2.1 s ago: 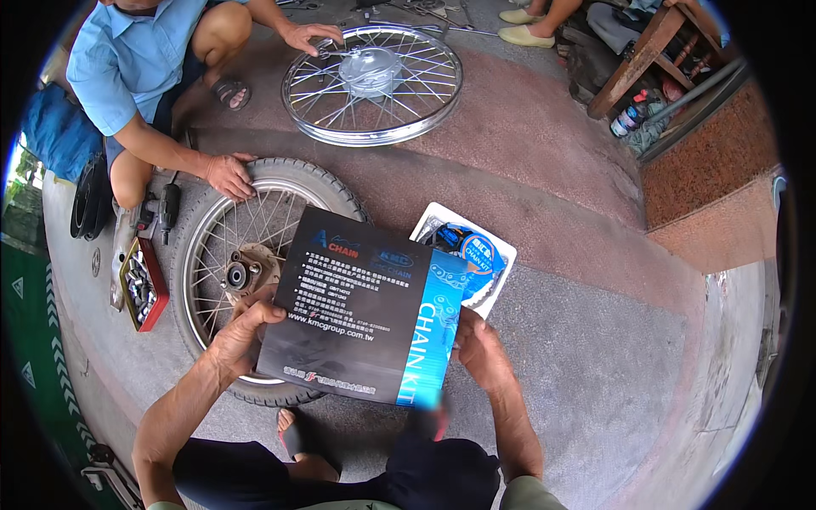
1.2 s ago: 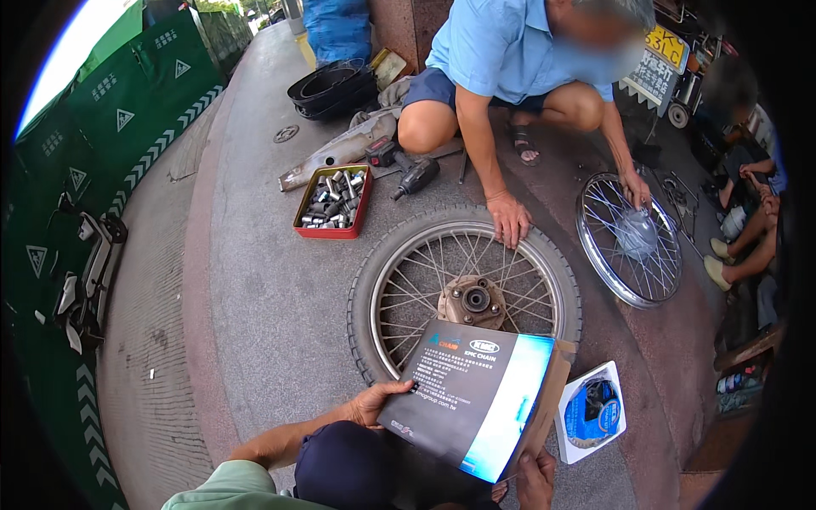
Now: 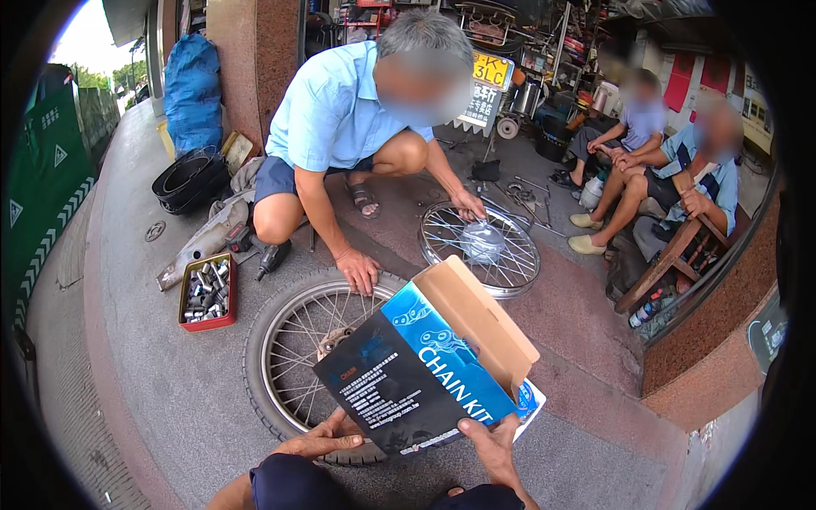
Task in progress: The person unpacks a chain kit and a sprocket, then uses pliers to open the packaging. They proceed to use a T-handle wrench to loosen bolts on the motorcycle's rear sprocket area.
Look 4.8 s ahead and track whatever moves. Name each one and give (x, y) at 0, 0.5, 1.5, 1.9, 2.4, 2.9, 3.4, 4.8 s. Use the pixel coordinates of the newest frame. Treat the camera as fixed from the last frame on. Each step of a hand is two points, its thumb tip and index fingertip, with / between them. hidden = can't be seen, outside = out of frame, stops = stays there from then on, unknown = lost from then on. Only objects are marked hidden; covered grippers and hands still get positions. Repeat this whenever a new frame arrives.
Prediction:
large blue plastic sprocket bag: (524, 399) (524, 399) (524, 399) (524, 399) (500, 404) (497, 404) (518, 403) (545, 391)
left hand: (361, 439)/(365, 408) (329, 460)/(320, 448) (305, 428)/(310, 420) (325, 437)/(322, 422) (429, 440)/(413, 417) (493, 431)/(479, 426) (476, 433)/(470, 438) (445, 406)/(445, 404)

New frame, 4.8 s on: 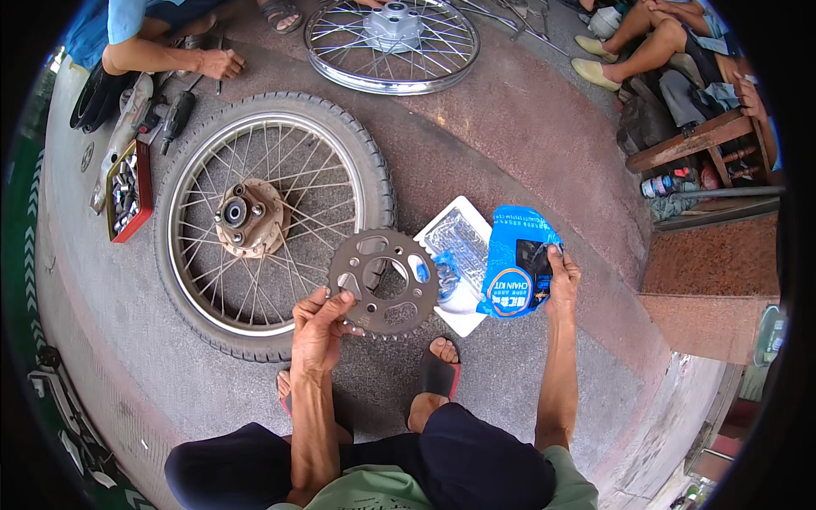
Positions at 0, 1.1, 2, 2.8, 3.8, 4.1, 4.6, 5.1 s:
large blue plastic sprocket bag: (519, 261) (468, 262) stops
large silver sprocket: (383, 282) (396, 307) (412, 277) (354, 303) (344, 267) (393, 57) (403, 5) outside
left hand: (345, 298)/(347, 294) (335, 277)/(372, 297) (380, 297)/(379, 288) (320, 284)/(356, 270) (332, 262)/(388, 251) (385, 282)/(357, 270) (385, 297)/(358, 279) (383, 294)/(356, 273)
right hand: (553, 247)/(544, 252) (438, 321)/(447, 324) (456, 298)/(453, 295) (443, 320)/(420, 302) (459, 265)/(454, 263) (439, 70)/(438, 73) (417, 16)/(414, 21) (445, 168)/(443, 173)

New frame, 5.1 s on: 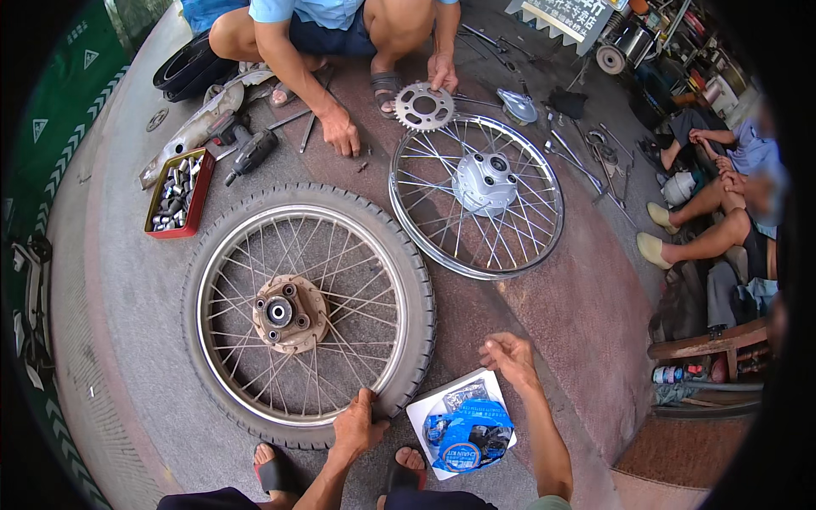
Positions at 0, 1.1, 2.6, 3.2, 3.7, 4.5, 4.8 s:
white plastic tray with chain: (460, 422) (460, 422) (460, 422) (460, 422) (460, 422) (461, 422) (480, 418)
large blue plastic sprocket bag: (473, 435) (475, 443) (382, 490) (385, 497) (373, 483) (412, 467) (419, 471)
small blue parts packet: (437, 428) (437, 428) (468, 442) (445, 452) (427, 433) (426, 424) (443, 415)
left hand: (387, 426)/(371, 399) (404, 460)/(396, 447) (442, 454)/(441, 438) (440, 435)/(444, 438) (428, 430)/(426, 436) (430, 430)/(422, 434) (449, 424)/(444, 421)
right hand: (488, 342)/(484, 342) (487, 447)/(512, 436) (473, 444)/(467, 440) (472, 445)/(473, 437) (480, 423)/(485, 419) (495, 415)/(509, 417) (516, 413)/(518, 417)

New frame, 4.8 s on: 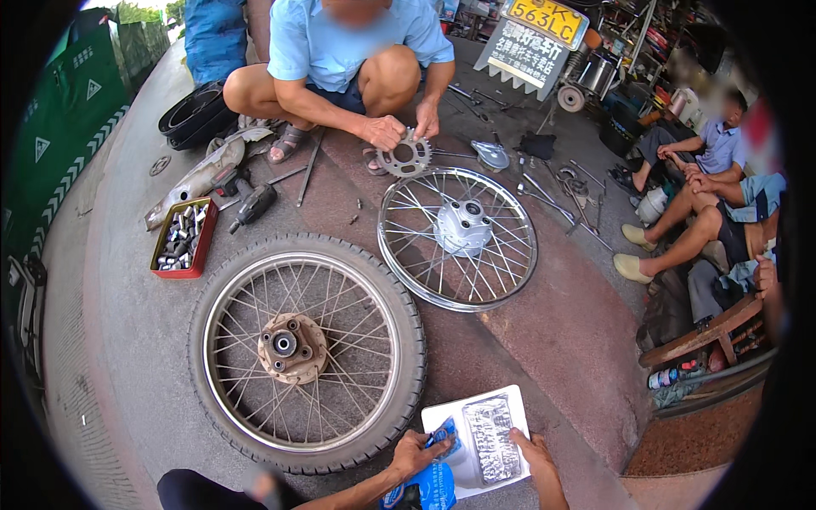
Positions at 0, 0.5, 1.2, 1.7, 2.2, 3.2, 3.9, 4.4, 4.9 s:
white plastic tray with chain: (478, 442) (411, 410) (155, 503) hidden hidden (108, 58) (151, 28) (156, 46) (179, 35)
large blue plastic sprocket bag: (423, 490) (406, 501) outside (167, 509) (66, 332) (91, 188) (129, 119) (201, 75) (224, 94)
small blue parts packet: (442, 440) (317, 400) hidden hidden hidden (75, 67) (124, 32) (192, 0) (212, 15)
left hand: (448, 446)/(444, 445) (339, 416)/(336, 403) unknown
right hand: (513, 433)/(516, 439) (466, 397)/(468, 407) outside unknown

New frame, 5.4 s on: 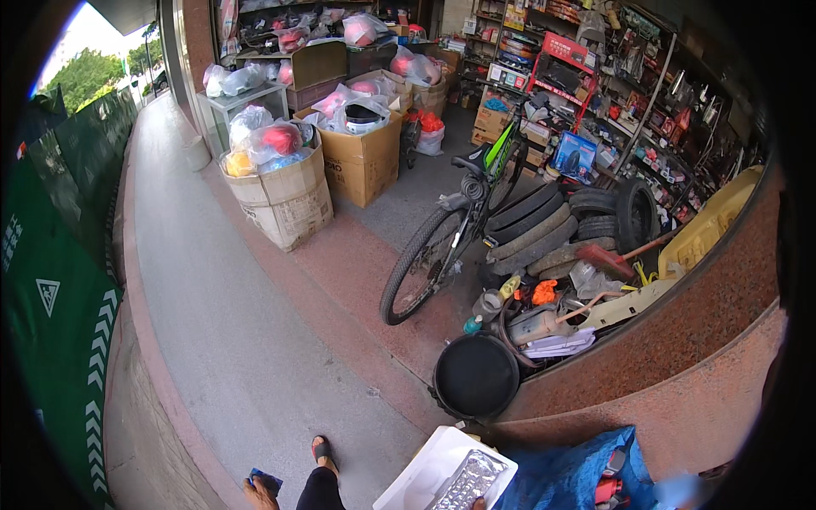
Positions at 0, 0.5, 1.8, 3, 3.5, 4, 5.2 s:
white plastic tray with chain: (449, 477) (362, 358) (421, 143) (478, 113) (514, 121) (554, 138) (634, 180)
small blue parts packet: (265, 483) (254, 285) (373, 83) (462, 72) (506, 91) (540, 106) (614, 150)
left hand: (257, 475)/(261, 474) (249, 283)/(248, 286) (371, 81)/(370, 82) (463, 70)/(464, 71) (508, 90)/(509, 91) (543, 105)/(543, 106) (615, 149)/(614, 150)
right hand: (464, 500)/(466, 495) (390, 367)/(382, 370) (431, 135)/(428, 142) (481, 111)/(477, 115) (517, 120)/(513, 124) (556, 138)/(553, 140) (640, 179)/(637, 182)

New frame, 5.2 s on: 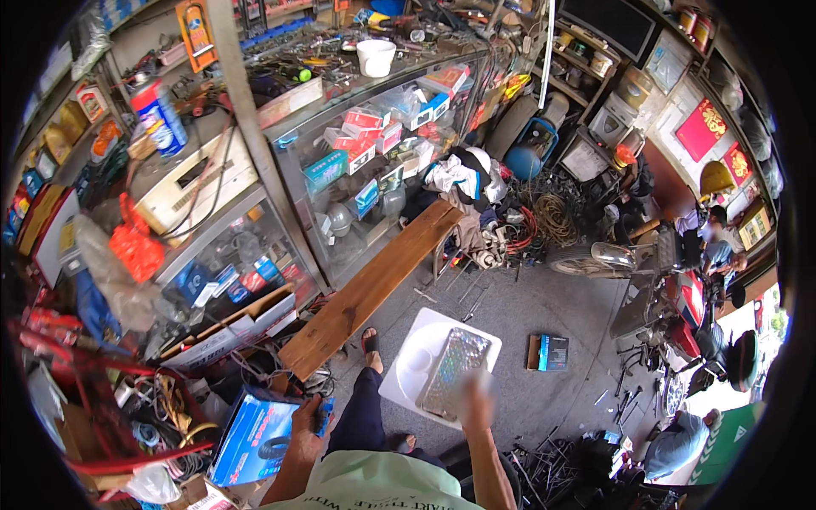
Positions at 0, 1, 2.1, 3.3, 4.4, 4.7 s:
white plastic tray with chain: (441, 367) (387, 281) (383, 236) stops
small blue parts packet: (323, 416) (345, 324) (375, 133) (318, 238) (421, 210) (412, 200)
left hand: (316, 395)/(317, 400) (333, 309)/(339, 313) (333, 132)/(358, 127) (315, 235)/(300, 228) (425, 205)/(429, 161) (417, 200)/(403, 158)
right hand: (472, 380)/(465, 383) (399, 288)/(407, 297) (391, 109)/(398, 133) (266, 81)/(277, 75) (421, 196)/(436, 177) (419, 186)/(428, 168)

